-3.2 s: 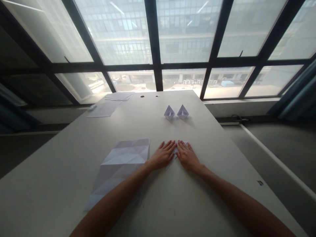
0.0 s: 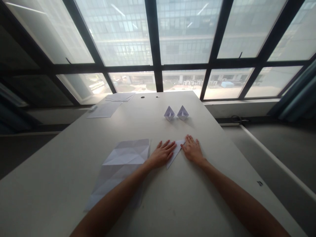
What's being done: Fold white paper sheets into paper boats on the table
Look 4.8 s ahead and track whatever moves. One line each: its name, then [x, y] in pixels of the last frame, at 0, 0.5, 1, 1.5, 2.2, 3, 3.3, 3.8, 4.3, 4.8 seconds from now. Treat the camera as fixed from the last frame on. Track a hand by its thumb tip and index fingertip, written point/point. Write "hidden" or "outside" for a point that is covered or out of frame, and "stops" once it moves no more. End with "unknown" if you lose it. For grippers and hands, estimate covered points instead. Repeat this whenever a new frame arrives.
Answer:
folded white paper boat: [176, 151] [174, 150] [174, 148] [174, 146] [177, 144] [171, 147] [174, 150] stops
left hand: [173, 153]/[177, 145] [171, 151]/[173, 142] [167, 145]/[171, 140] [175, 153]/[170, 141] [170, 145]/[172, 141] [164, 143]/[169, 137] [173, 152]/[174, 142] [177, 157]/[175, 142] [172, 151]/[173, 147] [177, 159]/[175, 142]
right hand: [182, 144]/[185, 136] [177, 152]/[177, 142] [179, 149]/[181, 140] [177, 150]/[179, 140] [183, 142]/[183, 135] [179, 153]/[170, 147] [176, 154]/[171, 145] [187, 147]/[185, 138] [179, 152]/[175, 143] [178, 155]/[175, 142]

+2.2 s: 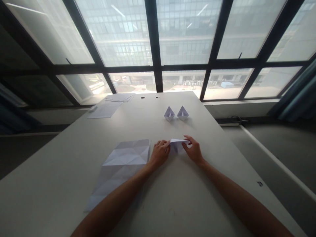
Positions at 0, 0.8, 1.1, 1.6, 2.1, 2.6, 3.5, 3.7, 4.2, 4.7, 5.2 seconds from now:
folded white paper boat: [177, 144] [171, 147] [174, 150] [176, 149] [174, 151] [175, 151] [176, 152] [176, 152] [173, 151] [174, 150] [176, 149]
left hand: [170, 146]/[172, 141] [164, 143]/[169, 138] [173, 152]/[174, 142] [177, 157]/[175, 142] [172, 151]/[173, 148] [177, 159]/[175, 142] [175, 154]/[174, 142] [175, 154]/[175, 142] [164, 145]/[165, 137] [171, 150]/[173, 150] [176, 160]/[175, 149]
right hand: [184, 142]/[183, 136] [179, 154]/[171, 147] [176, 155]/[171, 145] [187, 147]/[185, 138] [179, 153]/[175, 143] [178, 155]/[175, 142] [180, 153]/[174, 142] [177, 158]/[174, 142] [178, 157]/[174, 142] [179, 152]/[175, 144] [179, 151]/[177, 150]

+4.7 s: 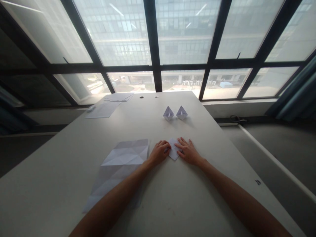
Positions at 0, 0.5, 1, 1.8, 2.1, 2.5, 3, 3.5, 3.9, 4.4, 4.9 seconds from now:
left hand: [170, 150]/[172, 149] [175, 159]/[174, 149] [170, 150]/[173, 148] [167, 146]/[168, 143] [167, 148]/[174, 144] [175, 155]/[176, 143] [172, 153]/[167, 141] [172, 151]/[171, 138] [173, 154]/[174, 144] [175, 157]/[175, 145] [174, 155]/[175, 146]
right hand: [178, 152]/[174, 144] [178, 151]/[176, 150] [182, 152]/[176, 149] [183, 144]/[182, 145] [182, 145]/[179, 144] [174, 154]/[173, 143] [182, 149]/[183, 140] [180, 147]/[177, 140] [179, 150]/[175, 146] [182, 148]/[184, 145] [182, 147]/[184, 147]

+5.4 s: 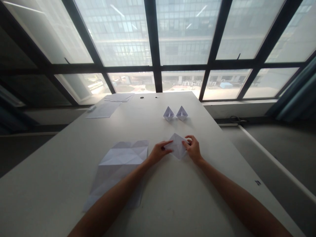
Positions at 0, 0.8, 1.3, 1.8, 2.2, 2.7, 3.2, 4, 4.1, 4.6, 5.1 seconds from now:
left hand: [173, 150]/[173, 141] [168, 144]/[169, 143] [171, 154]/[173, 145] [171, 152]/[175, 144] [172, 152]/[175, 143] [171, 152]/[174, 143] [165, 153]/[174, 144] [173, 152]/[172, 147] [173, 152]/[172, 147] [173, 152]/[171, 148] [173, 149]/[173, 146]
right hand: [183, 140]/[184, 139] [181, 143]/[180, 143] [180, 150]/[175, 150] [171, 156]/[172, 145] [180, 151]/[184, 142] [171, 157]/[172, 146] [173, 155]/[176, 144] [175, 152]/[173, 146] [175, 152]/[173, 147] [176, 151]/[174, 146] [180, 149]/[177, 143]

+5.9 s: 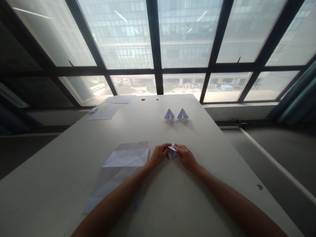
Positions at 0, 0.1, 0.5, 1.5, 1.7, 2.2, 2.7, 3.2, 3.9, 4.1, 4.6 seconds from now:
folded white paper boat: [172, 151] [172, 151] [171, 151] [173, 161] [173, 162] [173, 156] [173, 151] [173, 161] [173, 157] [174, 150] [171, 144]
left hand: [167, 148]/[173, 145] [166, 148]/[172, 145] [171, 149]/[171, 144] [176, 155]/[168, 160] [175, 152]/[170, 160] [176, 153]/[173, 155] [176, 155]/[174, 151] [175, 154]/[170, 161] [173, 148]/[171, 156] [167, 141]/[170, 142] [156, 137]/[160, 138]
right hand: [177, 151]/[171, 145] [177, 151]/[171, 146] [175, 155]/[171, 146] [175, 153]/[180, 157] [175, 153]/[180, 158] [176, 151]/[179, 156] [175, 153]/[177, 156] [175, 153]/[180, 158] [179, 149]/[183, 155] [184, 143]/[185, 151] [186, 142]/[185, 145]

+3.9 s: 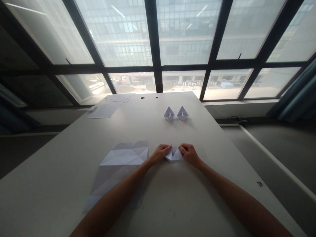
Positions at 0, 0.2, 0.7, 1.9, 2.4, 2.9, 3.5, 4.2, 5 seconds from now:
folded white paper boat: [173, 155] [174, 148] [171, 142] [171, 149] [171, 146] [171, 150] [170, 145] [171, 143] [172, 142]
left hand: [173, 146]/[171, 154] [166, 139]/[170, 141] [156, 135]/[160, 136] [171, 145]/[173, 148] [175, 151]/[175, 152] [168, 142]/[169, 142] [167, 142]/[169, 143] [166, 140]/[166, 140] [154, 134]/[156, 132]
right hand: [179, 147]/[183, 153] [184, 141]/[185, 149] [186, 140]/[185, 143] [175, 150]/[177, 156] [173, 154]/[174, 158] [173, 158]/[176, 163] [173, 154]/[175, 160] [173, 151]/[173, 153] [176, 148]/[177, 154]

